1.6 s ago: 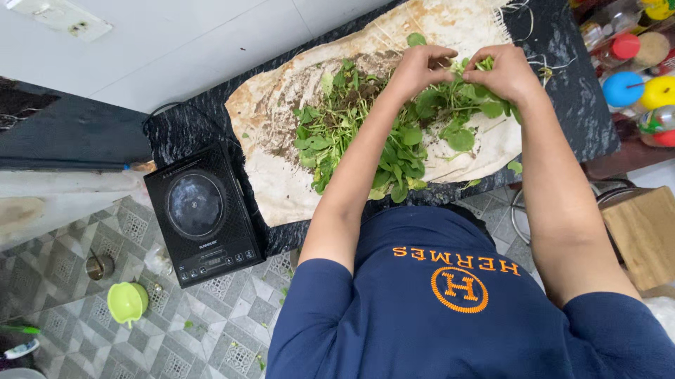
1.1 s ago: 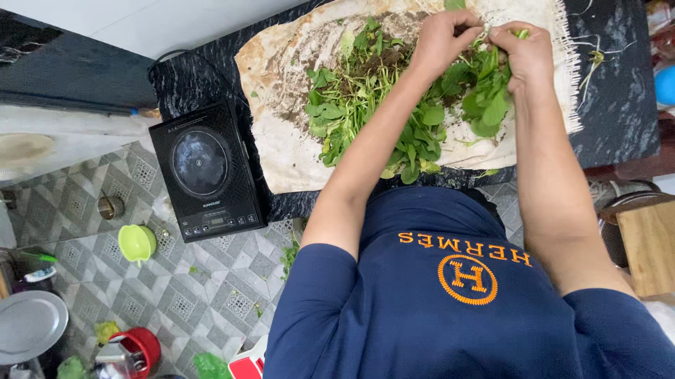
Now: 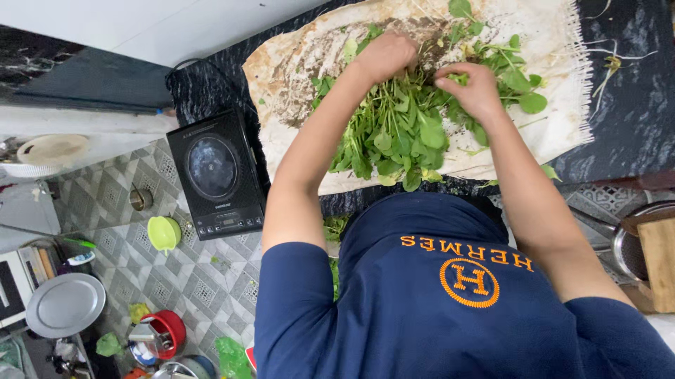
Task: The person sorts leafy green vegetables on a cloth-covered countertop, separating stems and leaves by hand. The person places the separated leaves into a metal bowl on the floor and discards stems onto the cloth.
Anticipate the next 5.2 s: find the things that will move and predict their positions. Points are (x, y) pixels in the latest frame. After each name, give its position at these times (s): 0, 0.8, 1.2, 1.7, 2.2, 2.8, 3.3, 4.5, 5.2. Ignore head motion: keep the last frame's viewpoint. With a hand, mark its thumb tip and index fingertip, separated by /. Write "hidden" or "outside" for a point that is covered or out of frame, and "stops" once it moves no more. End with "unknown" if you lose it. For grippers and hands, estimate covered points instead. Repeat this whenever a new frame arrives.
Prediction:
bunch of leafy greens: (443, 114) (398, 97) (389, 100) (440, 73) (440, 81) (545, 100) (563, 103) (453, 127) (364, 114)
leafy green plant with long leaves: hidden hidden hidden hidden hidden hidden hidden (358, 93) (311, 56)
left hand: (403, 66)/(409, 65) (349, 83)/(348, 80) (349, 84)/(350, 81) (320, 63)/(329, 65) (338, 50)/(348, 53) (431, 12)/(436, 15) (475, 12)/(471, 6) (343, 93)/(344, 89) (328, 102)/(322, 83)
right hand: (436, 86)/(437, 77) (383, 78)/(388, 66) (361, 84)/(364, 74) (415, 22)/(414, 26) (368, 87)/(368, 81) (582, 58)/(575, 60) (623, 53)/(605, 61) (440, 93)/(440, 90) (334, 102)/(332, 94)

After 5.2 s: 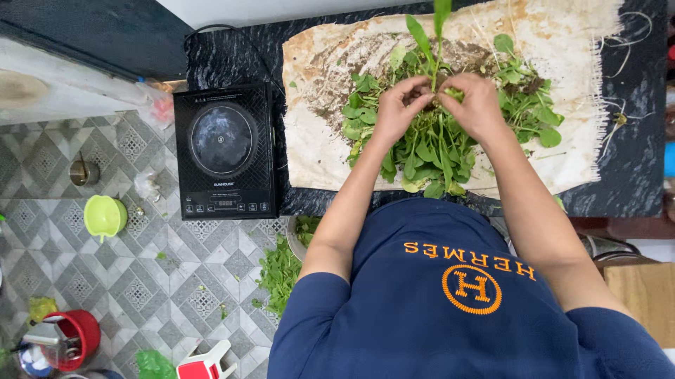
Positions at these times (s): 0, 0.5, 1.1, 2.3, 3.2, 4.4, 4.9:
bunch of leafy greens: (470, 114) (495, 112) (512, 104) (477, 137) (463, 131) (479, 114) (478, 104)
leafy green plant with long leaves: (432, 48) (448, 51) (489, 54) hidden hidden hidden hidden
left hand: (430, 97)/(429, 78) (438, 102)/(436, 76) (452, 98)/(453, 92) (431, 57)/(433, 57) (410, 100)/(416, 77) (439, 91)/(437, 89) (445, 80)/(443, 81)
right hand: (442, 96)/(442, 88) (484, 82)/(487, 71) (476, 85)/(484, 73) (457, 121)/(457, 104) (438, 105)/(441, 102) (454, 91)/(460, 91) (493, 56)/(490, 57)

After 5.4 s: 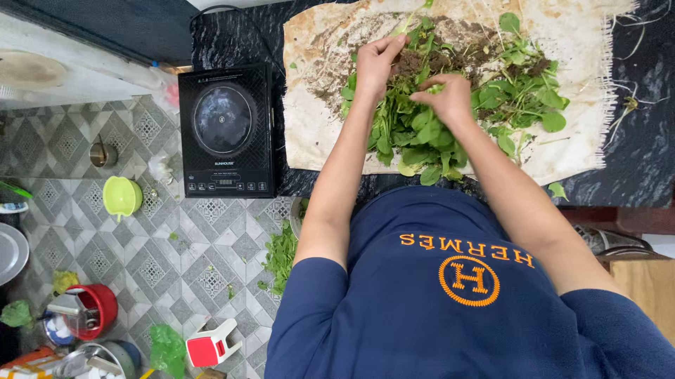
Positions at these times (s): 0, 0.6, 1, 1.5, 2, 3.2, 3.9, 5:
bunch of leafy greens: (435, 124) (489, 117) (546, 117) (615, 83) (603, 106) (631, 59) (642, 143) (472, 142)
left hand: (401, 38)/(407, 40) outside/(457, 4) (530, 48)/(525, 31) (532, 66)/(528, 50) (513, 38)/(499, 30) (527, 34)/(517, 27) (556, 52)/(546, 45) (440, 101)/(446, 96)
right hand: (414, 96)/(422, 90) (468, 84)/(470, 79) (535, 79)/(532, 77) (547, 66)/(555, 65) (530, 95)/(551, 96) (553, 38)/(556, 38) outside (454, 110)/(459, 109)

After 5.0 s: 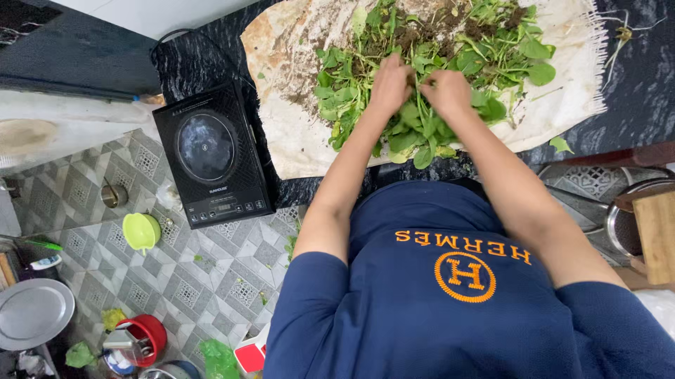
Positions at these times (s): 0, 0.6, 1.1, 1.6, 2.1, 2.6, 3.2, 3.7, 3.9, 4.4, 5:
bunch of leafy greens: (448, 118) (467, 115) (460, 109) (444, 103) (542, 96) (566, 105) (504, 105) (437, 103) (453, 101) (527, 90) (518, 89)
left hand: (405, 84)/(409, 77) (394, 66)/(389, 56) (411, 58)/(377, 14) (409, 44)/(406, 16) (453, 3)/outside (467, 14)/(460, 10) (415, 57)/(409, 50) (407, 50)/(405, 39) (420, 62)/(419, 20) (474, 8)/outside outside
right hand: (421, 89)/(427, 87) (445, 81)/(449, 72) (428, 77)/(426, 68) (421, 60)/(415, 62) (580, 26)/(569, 35) (605, 45)/(594, 53) (493, 61)/(495, 60) (406, 70)/(412, 62) (423, 67)/(426, 65) (509, 42)/(507, 39) (509, 38)/(507, 39)

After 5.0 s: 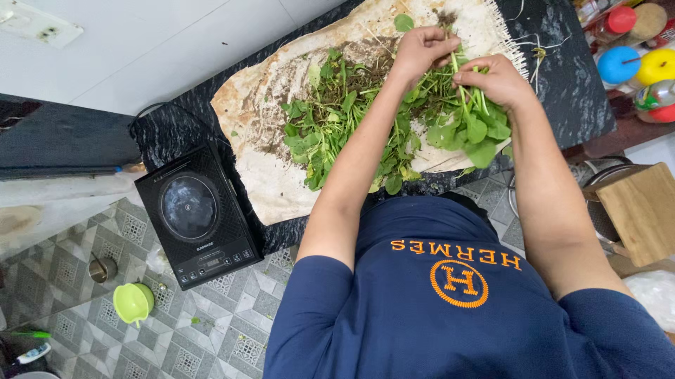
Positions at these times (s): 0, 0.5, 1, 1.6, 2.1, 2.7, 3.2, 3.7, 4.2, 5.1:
bunch of leafy greens: (475, 120) (483, 137) (483, 145) (426, 159) (449, 153) (452, 150) (439, 151) (433, 131) (440, 123) (426, 128)
leafy green plant with thick stem: hidden hidden hidden hidden (395, 144) (413, 159) (411, 149) (405, 145) (397, 145) (406, 122)
left hand: (457, 41)/(456, 43) (431, 39)/(425, 43) (388, 86)/(385, 85) (386, 123)/(382, 120) (355, 126)/(349, 126) (405, 110)/(395, 86) (399, 106)/(385, 78) (394, 105)/(382, 77) (397, 83)/(389, 62) (386, 61)/(377, 51)
right hand: (456, 80)/(455, 81) (477, 94)/(475, 97) (465, 114)/(468, 111) (403, 134)/(410, 125) (427, 119)/(427, 118) (422, 137)/(421, 130) (410, 120)/(416, 113) (411, 102)/(408, 89) (408, 99)/(407, 88) (393, 97)/(407, 92)

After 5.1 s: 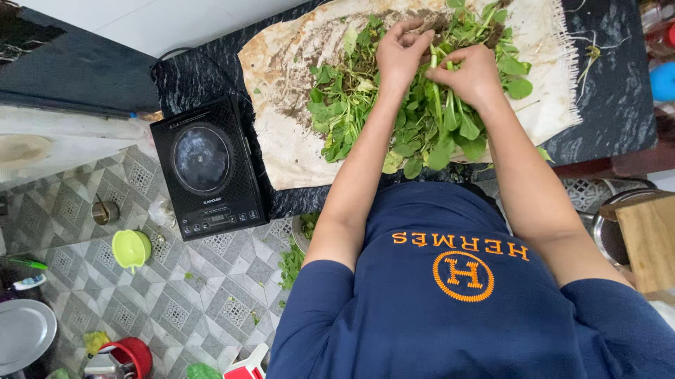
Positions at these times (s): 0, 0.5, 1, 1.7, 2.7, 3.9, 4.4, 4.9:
bunch of leafy greens: (458, 114) (463, 115) (463, 104) (504, 114) (554, 51) (591, 57) (511, 85) (510, 80)
left hand: (428, 36)/(420, 23) (442, 83)/(435, 73) (451, 86)/(447, 79) (482, 6)/outside (480, 7)/(467, 26) (457, 17)/(450, 26) (427, 13)/(429, 21) (430, 20)/(430, 26)
right hand: (429, 76)/(444, 73) (446, 58)/(449, 58) (466, 51)/(467, 46) (507, 71)/(502, 66) (480, 55)/(492, 46) (643, 5)/(637, 11) (452, 76)/(464, 55) (456, 66)/(461, 55)

